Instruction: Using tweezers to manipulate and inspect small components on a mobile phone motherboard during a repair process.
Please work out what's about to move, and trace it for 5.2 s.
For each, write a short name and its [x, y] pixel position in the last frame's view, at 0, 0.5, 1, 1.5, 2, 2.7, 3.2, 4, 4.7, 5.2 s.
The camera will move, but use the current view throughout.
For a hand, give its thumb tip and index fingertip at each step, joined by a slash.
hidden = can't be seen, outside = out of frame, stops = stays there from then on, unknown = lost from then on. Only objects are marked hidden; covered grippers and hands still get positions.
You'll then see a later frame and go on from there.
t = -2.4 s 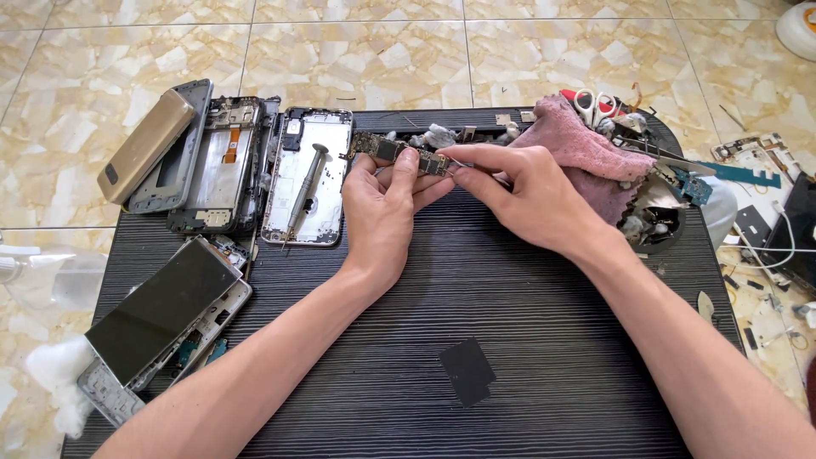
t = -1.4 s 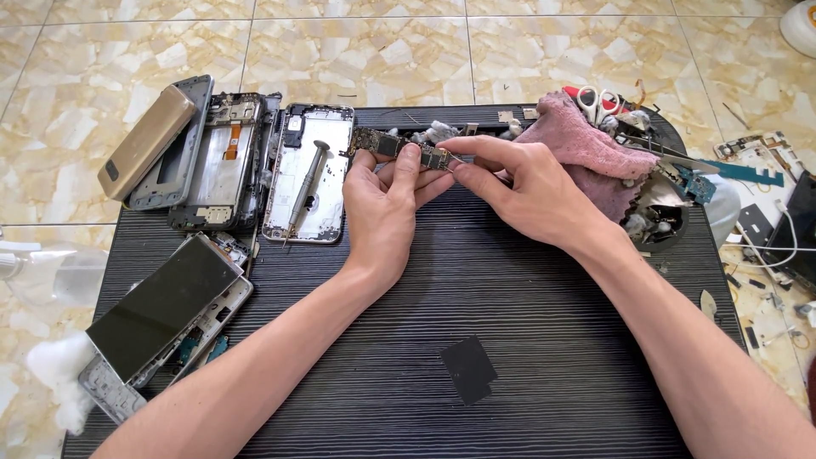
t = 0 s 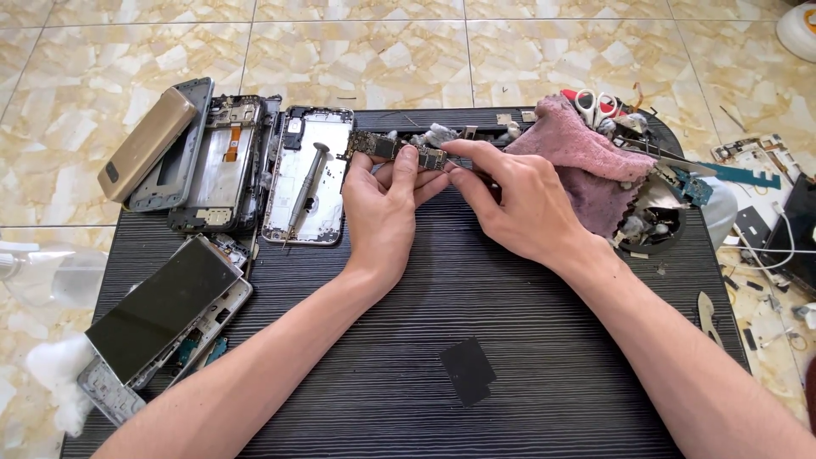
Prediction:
phone motherboard: [393, 149] [393, 149] [395, 149] [406, 136] [430, 131] [442, 126] [446, 129] [459, 144] stops
left hand: [406, 148]/[405, 153] [410, 146]/[406, 152] [412, 149]/[408, 154] [419, 149]/[428, 149] [446, 173]/[452, 139] [450, 171]/[455, 143] [451, 174]/[459, 148] [448, 182]/[464, 161] [447, 172]/[463, 162] [456, 171]/[465, 157]
right hand: [456, 171]/[440, 146] [457, 171]/[441, 152] [459, 173]/[445, 158] [453, 168]/[432, 147] [465, 167]/[457, 153] [466, 165]/[461, 167] [467, 169]/[465, 178] [469, 161]/[465, 170] [471, 159]/[470, 170] [470, 166]/[464, 176]

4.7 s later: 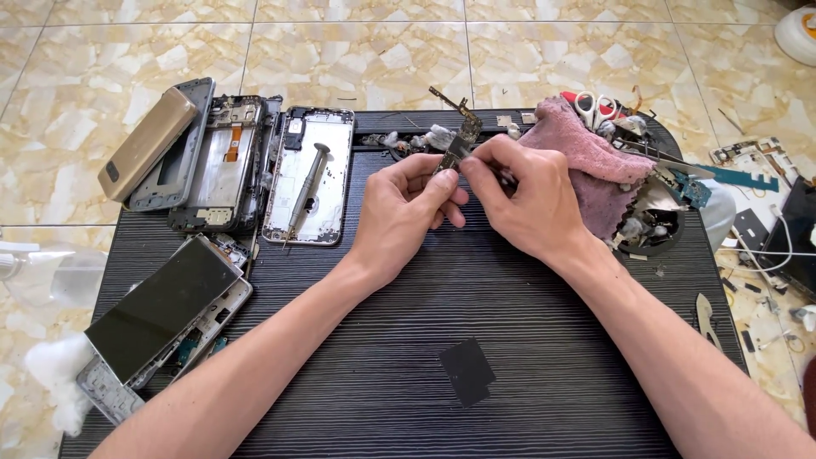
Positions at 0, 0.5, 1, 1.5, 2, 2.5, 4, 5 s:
phone motherboard: [459, 148] [460, 145] [454, 146] [456, 147] [450, 147] [453, 147] [445, 147] [443, 153]

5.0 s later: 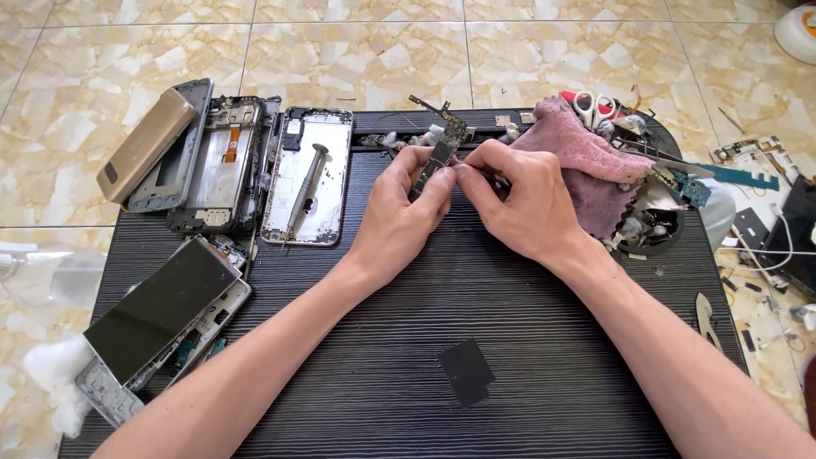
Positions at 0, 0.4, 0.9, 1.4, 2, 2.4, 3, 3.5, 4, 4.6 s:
left hand: [445, 172]/[454, 164] [441, 168]/[452, 163] [430, 161]/[454, 160] [426, 155]/[448, 155] [432, 158]/[443, 151] [433, 161]/[443, 156] [430, 156]/[441, 160] [435, 160]/[446, 163] [435, 160]/[443, 175] [436, 162]/[446, 180]

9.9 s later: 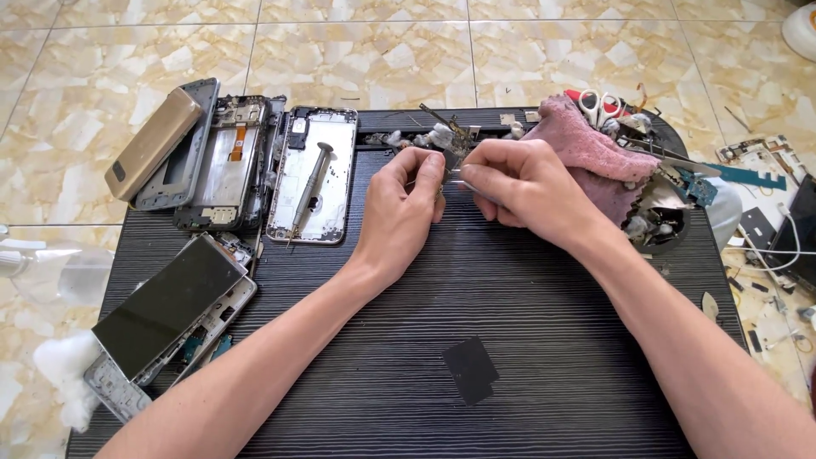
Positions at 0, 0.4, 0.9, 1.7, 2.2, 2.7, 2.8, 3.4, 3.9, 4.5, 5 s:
metal tweezers: [478, 190] [482, 183] [478, 189] [490, 181] [494, 179] [495, 179] [495, 179] [482, 178] [475, 182] [492, 175] [489, 168]
left hand: [436, 153]/[455, 167] [431, 157]/[452, 170] [439, 160]/[458, 176] [439, 155]/[453, 156] [438, 154]/[452, 146] [442, 158]/[456, 152] [442, 157]/[458, 153] [431, 157]/[454, 151] [431, 153]/[457, 148] [439, 158]/[451, 157] [447, 170]/[445, 153]
right hand: [465, 172]/[463, 189] [466, 169]/[466, 182] [466, 176]/[471, 200] [472, 169]/[469, 176] [470, 164]/[463, 173] [472, 165]/[463, 171] [471, 166]/[464, 173] [460, 163]/[462, 185] [462, 170]/[458, 190] [472, 161]/[471, 173] [469, 160]/[459, 167]

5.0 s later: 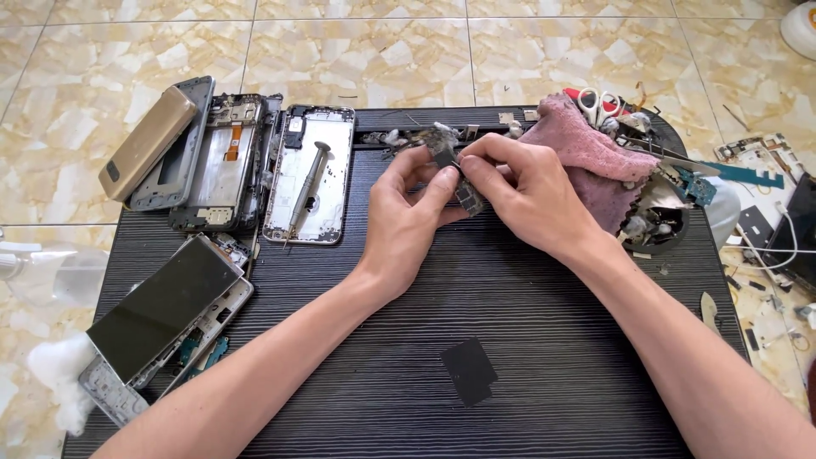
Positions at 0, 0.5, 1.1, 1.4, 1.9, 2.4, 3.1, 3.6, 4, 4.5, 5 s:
phone motherboard: [449, 163] [441, 158] [439, 159] [438, 160] [434, 162] [436, 158] [437, 158] [441, 157] [433, 156] [427, 155] [434, 155]
metal tweezers: [487, 168] [482, 170] [480, 167] [479, 168] [481, 174] [481, 170] [481, 168] [482, 169] [479, 177] [471, 180] [480, 171]
left hand: [446, 171]/[443, 154] [454, 169]/[446, 143] [454, 170]/[446, 149] [454, 170]/[447, 154] [447, 172]/[440, 171] [445, 168]/[441, 154] [428, 157]/[431, 139] [434, 156]/[417, 124] [434, 161]/[410, 132] [430, 161]/[403, 132] [432, 158]/[410, 129]
right hand: [467, 160]/[457, 168] [472, 162]/[455, 160] [471, 157]/[451, 160] [456, 160]/[446, 161] [458, 153]/[451, 160] [459, 158]/[444, 161] [456, 158]/[440, 158] [459, 159]/[444, 166] stops

